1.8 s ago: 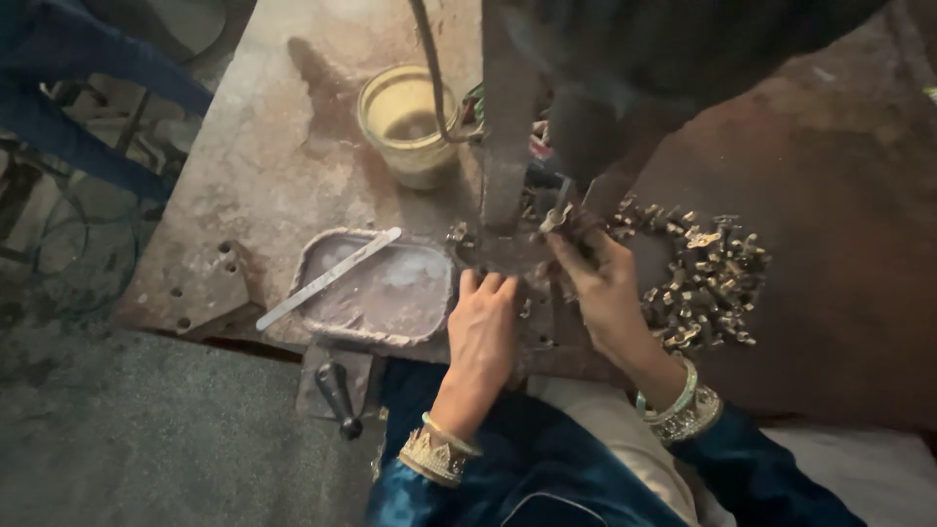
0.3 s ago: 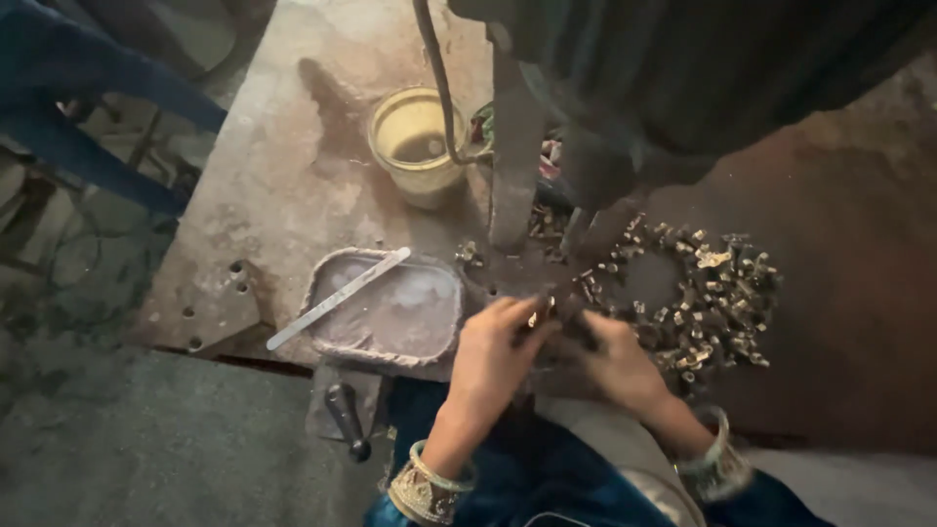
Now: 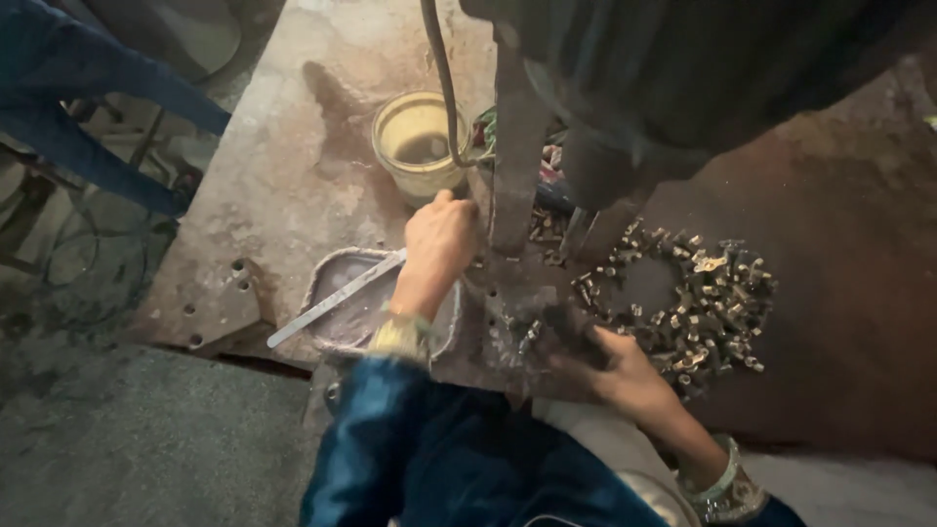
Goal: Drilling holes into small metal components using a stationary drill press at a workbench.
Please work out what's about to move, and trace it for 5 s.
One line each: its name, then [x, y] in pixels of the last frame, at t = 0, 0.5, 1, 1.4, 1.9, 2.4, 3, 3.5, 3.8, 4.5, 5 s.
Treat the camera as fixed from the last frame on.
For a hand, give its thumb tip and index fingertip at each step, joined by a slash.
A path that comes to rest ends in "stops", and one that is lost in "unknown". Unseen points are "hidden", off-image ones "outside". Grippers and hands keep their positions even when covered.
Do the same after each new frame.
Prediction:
yellow plastic cup: [422, 145] [422, 145] [422, 145] [422, 145] [421, 181] [413, 192] stops
dark holder block: [575, 338] [609, 358] [612, 353] [619, 361] [611, 359] [540, 314] [574, 268] [575, 252] [578, 250] [530, 229] [533, 233]
small brass fitting: hidden hidden hidden hidden hidden hidden [556, 253] [553, 240] [556, 240] [544, 236] [556, 236]
small brass fitting: hidden hidden hidden hidden hidden hidden hidden hidden hidden [570, 350] [510, 312]
left hand: [467, 225]/[470, 220] [479, 239]/[484, 233] [409, 104]/[408, 68] [378, 67]/[368, 52] [420, 220]/[418, 217] [452, 282]/[455, 258] [548, 274]/[528, 243] [531, 312]/[520, 264] [600, 327]/[598, 290] [570, 372]/[570, 347] [525, 367]/[532, 322]
right hand: [562, 369]/[553, 336] [590, 381]/[581, 355] [609, 384]/[601, 368] [611, 389]/[604, 361] [598, 389]/[592, 367] [549, 344]/[531, 311] [559, 272]/[551, 247] [548, 261]/[544, 246] [546, 267]/[547, 246] [513, 264]/[543, 262] [516, 259]/[535, 263]

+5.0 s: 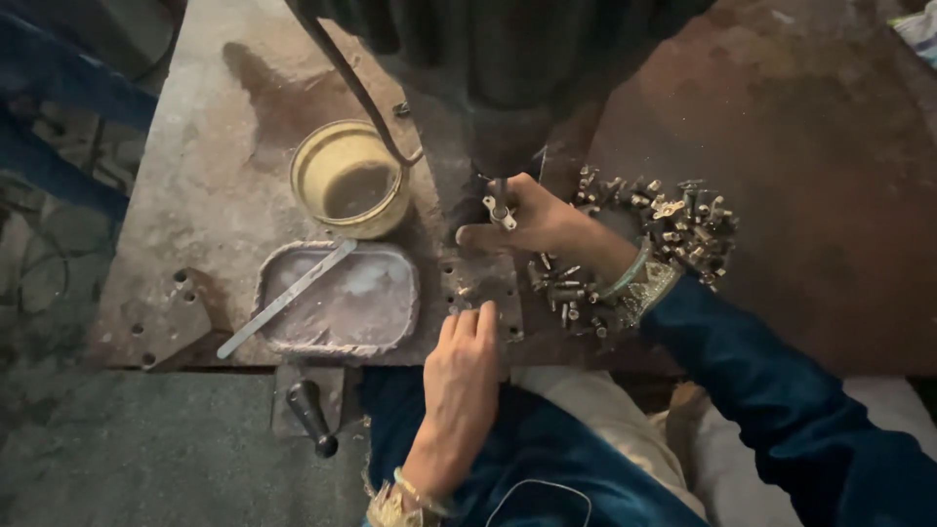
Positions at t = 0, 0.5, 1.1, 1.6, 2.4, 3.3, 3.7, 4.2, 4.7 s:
dark holder block: [474, 211] [471, 201] [465, 206] [475, 196] [494, 200] [484, 193] [479, 194] [472, 199] [485, 211]
small brass fitting: [499, 211] [496, 210] [495, 210] [501, 210] [508, 222] [506, 218] [502, 215] [499, 216] [506, 231]
small brass fitting: [466, 296] [459, 292] [459, 292] [459, 292] [459, 292] [462, 296] [477, 276] [445, 256] [456, 241]
thin metal pin: hidden hidden hidden [550, 310] [399, 320] hidden hidden hidden hidden
left hand: [489, 349]/[491, 303] [559, 332]/[562, 315] [548, 338]/[554, 323] [547, 350]/[549, 326] [386, 325]/[387, 308] [457, 320]/[450, 302] [467, 302]/[461, 279] [435, 285]/[407, 240] [447, 267]/[431, 225]
right hand: [460, 242]/[482, 243] [451, 218]/[473, 231] [449, 224]/[470, 232] [457, 220]/[475, 233] [466, 205]/[476, 204] [465, 201]/[477, 207] [460, 200]/[466, 201] [468, 207]/[465, 196] [483, 248]/[476, 214]

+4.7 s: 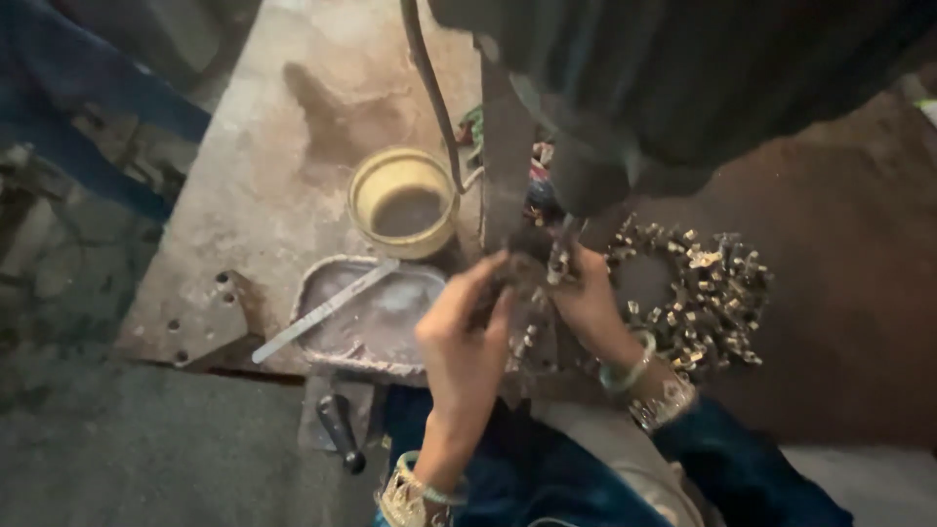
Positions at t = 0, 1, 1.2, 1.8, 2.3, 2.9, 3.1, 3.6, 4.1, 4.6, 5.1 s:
dark holder block: [539, 243] [536, 222] [534, 224] [547, 313] [537, 320] [585, 272] [577, 267] [577, 238] stops
small brass fitting: [558, 263] [554, 255] [555, 253] [549, 303] hidden hidden hidden hidden hidden hidden hidden
small brass fitting: [520, 269] [497, 279] [508, 261] hidden hidden [562, 257] [551, 256] [554, 249] stops
small brass fitting: hidden hidden hidden hidden hidden hidden hidden hidden [576, 377] [535, 326] [530, 334]
left hand: [514, 293]/[505, 252] [511, 308]/[502, 282] [504, 282]/[472, 237] [540, 317]/[532, 294] [466, 285]/[461, 257] [558, 287]/[519, 241] [552, 286]/[513, 243] [577, 335]/[585, 307] [572, 371]/[572, 334] [537, 364]/[546, 325] [581, 324]/[577, 319]
right hand: [534, 278]/[530, 245] [512, 244]/[522, 238] [515, 252]/[523, 224] [547, 319]/[546, 283] [552, 353]/[530, 327] [569, 289]/[564, 267] [557, 280]/[552, 255] [571, 270]/[546, 258] stops

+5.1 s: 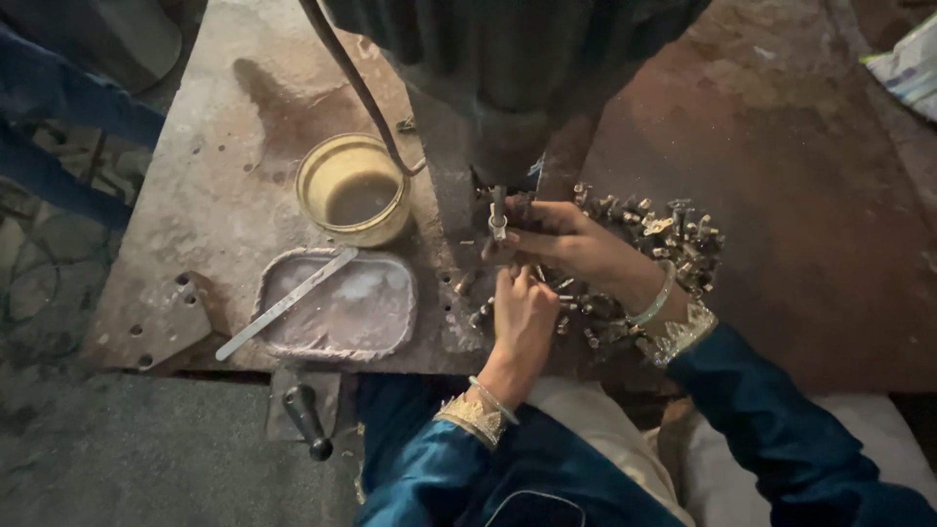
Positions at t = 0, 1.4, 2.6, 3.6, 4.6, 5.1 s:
dark holder block: [523, 214] [530, 230] [528, 234] [500, 296] [519, 232] [513, 216]
small brass fitting: [498, 221] [500, 221] [499, 228] [341, 187] hidden hidden
small brass fitting: [482, 313] [482, 313] [457, 304] hidden [491, 228] [488, 226]
left hand: [539, 298]/[536, 293] [461, 347]/[455, 333] [458, 313]/[443, 282] [389, 268]/[375, 232] [530, 293]/[527, 278] [534, 378]/[532, 358]
right hand: [511, 241]/[493, 233] [507, 241]/[495, 223] [507, 244]/[495, 229] [508, 323]/[497, 294] [495, 250]/[491, 226] [502, 240]/[479, 217]

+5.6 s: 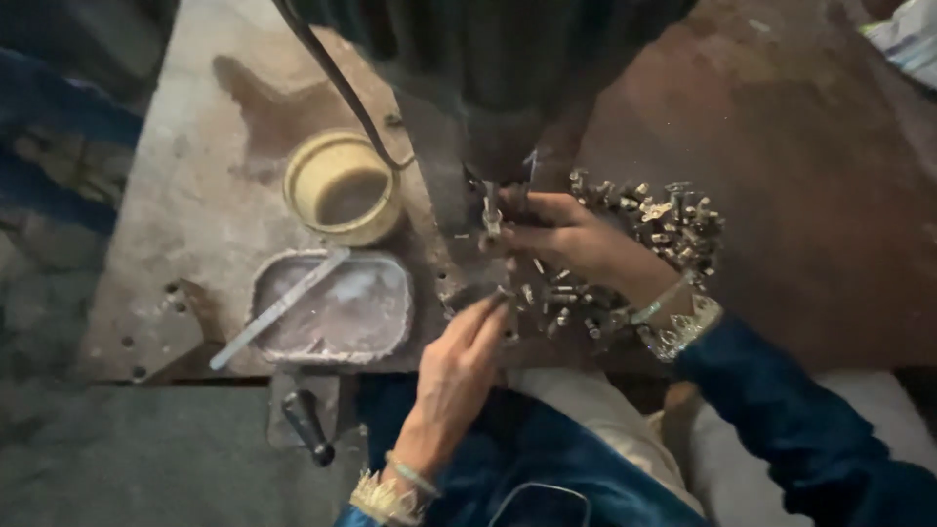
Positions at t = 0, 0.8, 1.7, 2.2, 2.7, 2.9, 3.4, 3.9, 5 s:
dark holder block: [517, 206] [521, 216] [533, 234] [526, 222] [526, 217] [526, 224] [524, 222] [531, 280] [525, 236]
small brass fitting: [492, 220] [495, 222] [506, 225] [499, 213] [498, 214] [498, 219] [496, 219] [508, 284] hidden
small brass fitting: [498, 297] [476, 315] [476, 315] [476, 315] [473, 289] [471, 279] [461, 317] hidden [495, 220]
thin metal pin: [527, 294] hidden [401, 322] [468, 334] hidden hidden hidden hidden hidden
left hand: [500, 345]/[512, 308] [542, 320]/[539, 305] [394, 336]/[395, 322] [478, 359]/[469, 344] [457, 308]/[453, 275] [469, 306]/[463, 281] [452, 325]/[436, 295] [456, 298]/[462, 258] [476, 239]/[436, 205]
right hand: [508, 237]/[490, 223] [510, 238]/[493, 224] [513, 248]/[502, 226] [502, 230]/[492, 216] [502, 232]/[492, 212] [503, 235]/[491, 217] [504, 235]/[489, 215] [527, 294]/[512, 266] [501, 248]/[494, 232]

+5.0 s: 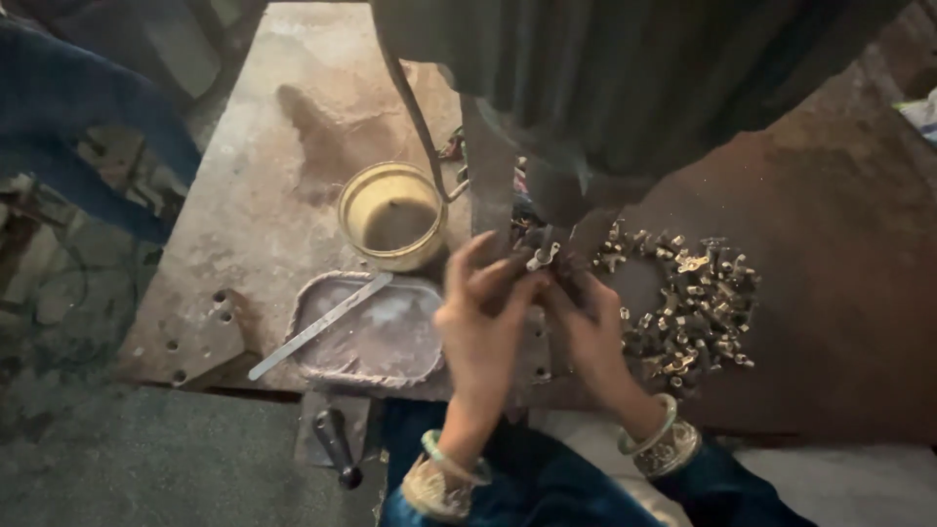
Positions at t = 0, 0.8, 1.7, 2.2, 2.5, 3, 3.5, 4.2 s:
dark holder block: [568, 272] [563, 247] [561, 240] [568, 248] [578, 261] [574, 264] stops
small brass fitting: hidden [580, 358] [521, 321] [521, 326] [521, 326] [521, 326] [521, 326] [496, 309]
thin metal pin: hidden hidden hidden hidden hidden [429, 346] [506, 363] hidden
left hand: [530, 275]/[493, 238] [583, 366]/[584, 356] [520, 357]/[516, 322] [562, 378]/[565, 339] [421, 353]/[424, 335] [417, 353]/[420, 337] [505, 384]/[498, 369] [492, 319]/[487, 308]
right hand: [544, 282]/[537, 265] [551, 272]/[537, 270] [549, 269]/[529, 256] [558, 269]/[547, 250] [552, 269]/[541, 245] [553, 277]/[543, 259] [548, 264]/[536, 252] [549, 269]/[535, 250]

